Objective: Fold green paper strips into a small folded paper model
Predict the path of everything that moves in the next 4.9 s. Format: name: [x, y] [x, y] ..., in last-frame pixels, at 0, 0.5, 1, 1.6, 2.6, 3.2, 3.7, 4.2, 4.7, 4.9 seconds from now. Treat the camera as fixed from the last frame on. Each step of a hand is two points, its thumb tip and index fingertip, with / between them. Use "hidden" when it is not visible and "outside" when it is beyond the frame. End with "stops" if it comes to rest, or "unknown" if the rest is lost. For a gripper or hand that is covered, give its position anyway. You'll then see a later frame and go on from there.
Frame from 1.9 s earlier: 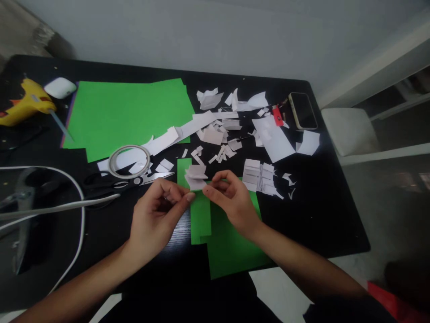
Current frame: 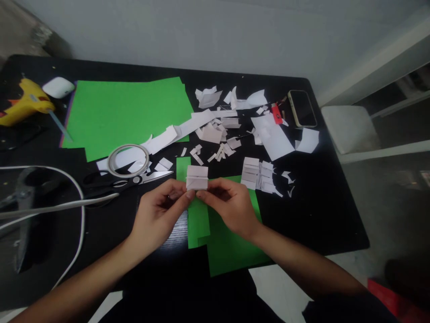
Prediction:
folded white paper piece: [197, 178] [196, 178] [198, 174] [207, 172] [207, 165] stops
creased green paper strip: [198, 218] [195, 217] [198, 211] [197, 208] [202, 209] [205, 211] [191, 211] [198, 204] [196, 200] [193, 196]
left hand: [194, 192]/[192, 196] [194, 190]/[193, 193] [193, 186]/[191, 193] [188, 193]/[191, 180] [183, 201]/[196, 190] [195, 198]/[202, 196] [187, 183]/[184, 189] [185, 185]/[188, 184] [188, 183]/[187, 191] [184, 182]/[185, 187]
right hand: [195, 195]/[199, 191] [196, 195]/[201, 192] [196, 190]/[204, 188] [207, 179]/[206, 178] [227, 174]/[225, 161] [214, 185]/[209, 177] [192, 200]/[197, 192] [198, 191]/[200, 184] stops

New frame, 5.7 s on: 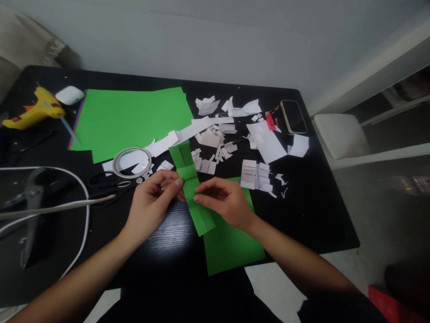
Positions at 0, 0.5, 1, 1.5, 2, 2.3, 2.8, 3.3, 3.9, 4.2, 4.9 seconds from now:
creased green paper strip: [191, 188] [192, 187] [199, 191] [197, 186] [199, 198] [199, 193] [201, 202] [200, 201] [207, 202] [208, 204] [199, 197]
left hand: [183, 181]/[182, 182] [183, 182]/[183, 184] [192, 192]/[188, 180] [192, 192]/[187, 179] [194, 195]/[191, 183] [195, 195]/[193, 183] [194, 194]/[193, 184] [193, 194]/[193, 182] [200, 201]/[196, 184] [198, 198]/[193, 183] [190, 194]/[189, 182]
right hand: [192, 202]/[196, 194] [193, 200]/[201, 192] [196, 194]/[208, 180] [198, 192]/[202, 177] [202, 181]/[205, 185] [199, 187]/[203, 182] [206, 182]/[200, 184] [202, 183]/[206, 178] [204, 182]/[210, 178] [199, 187]/[206, 182] [200, 194]/[200, 180]

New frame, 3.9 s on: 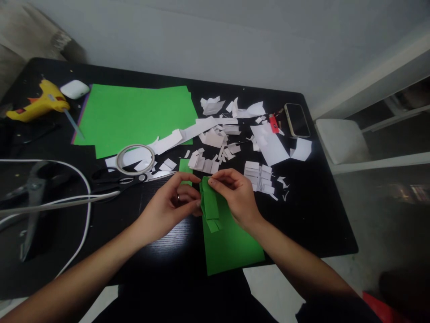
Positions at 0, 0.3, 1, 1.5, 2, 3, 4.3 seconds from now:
creased green paper strip: [210, 202] [210, 204] [201, 197] [214, 179] [214, 178] [204, 183] [198, 182]
left hand: [203, 200]/[199, 183] [200, 198]/[196, 182] [193, 193]/[192, 181] [192, 194]/[190, 182] [196, 187]/[194, 196] [197, 196]/[195, 190] [194, 192]/[197, 187]
right hand: [207, 181]/[212, 178] [202, 187]/[209, 182] [203, 193]/[203, 179] [203, 191]/[205, 177] [201, 191]/[206, 183] [210, 184]/[207, 185] [201, 193]/[203, 186]

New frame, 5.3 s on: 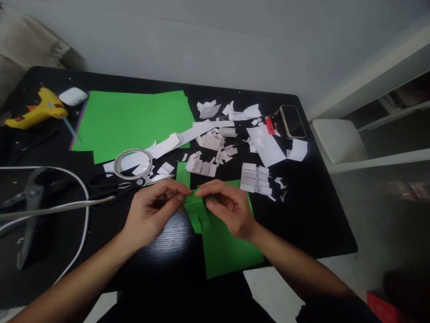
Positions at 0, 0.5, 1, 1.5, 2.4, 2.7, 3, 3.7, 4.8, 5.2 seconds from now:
creased green paper strip: [196, 208] [199, 202] [195, 186] [193, 189] [195, 194] [195, 205] [194, 202] [192, 202] [189, 206] [191, 206]
left hand: [183, 194]/[189, 194] [190, 203]/[190, 196] [192, 196]/[188, 188] [193, 192]/[187, 188] [190, 193]/[188, 190] [186, 192]/[192, 195] [184, 197]/[193, 196] [190, 197]/[187, 190] stops
right hand: [207, 204]/[198, 197] [199, 202]/[202, 194] [198, 197]/[202, 193] [199, 193]/[199, 192] [200, 194]/[203, 191] [205, 193]/[199, 195] [197, 196]/[199, 189] stops

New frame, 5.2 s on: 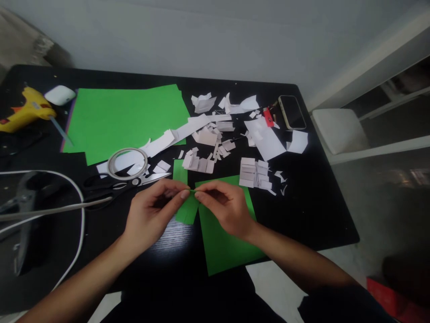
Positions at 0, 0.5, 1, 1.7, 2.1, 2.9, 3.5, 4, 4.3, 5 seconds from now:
creased green paper strip: [188, 205] [189, 208] [188, 204] [189, 206] [190, 208] [191, 201] [183, 178] [187, 175] [191, 184] [198, 181]
left hand: [186, 192]/[186, 191] [188, 195]/[189, 195] [184, 190]/[183, 194] [184, 191]/[185, 196] [186, 193]/[187, 195] [177, 190]/[188, 188] [176, 187]/[183, 190] [180, 188]/[182, 187] [183, 192]/[184, 188] [190, 197]/[196, 195]
right hand: [195, 195]/[195, 193] [193, 197]/[194, 196] [194, 195]/[196, 194] [193, 197]/[194, 195] [193, 196]/[193, 196] [198, 190]/[199, 191] [203, 187]/[202, 184] [200, 194]/[195, 194] [201, 189]/[198, 188] [193, 192]/[200, 187]

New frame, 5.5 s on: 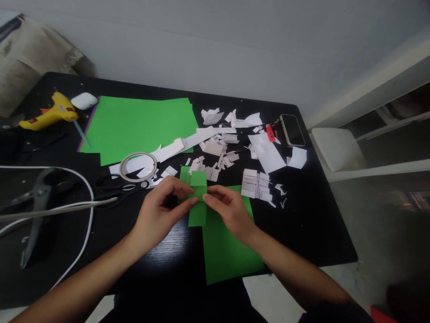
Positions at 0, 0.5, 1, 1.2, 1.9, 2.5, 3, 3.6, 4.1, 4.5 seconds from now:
creased green paper strip: [198, 197] [196, 198] [198, 194] [199, 194] [205, 189] [206, 189] [205, 188] [206, 187] [205, 189] [201, 190]
left hand: [197, 198]/[190, 194] [195, 193]/[189, 206] [193, 192]/[189, 208] [194, 193]/[193, 190] [197, 200]/[199, 191] [199, 201]/[197, 191] [198, 200]/[197, 191] [198, 198]/[195, 202] [198, 199]/[196, 203] [197, 199]/[194, 205]

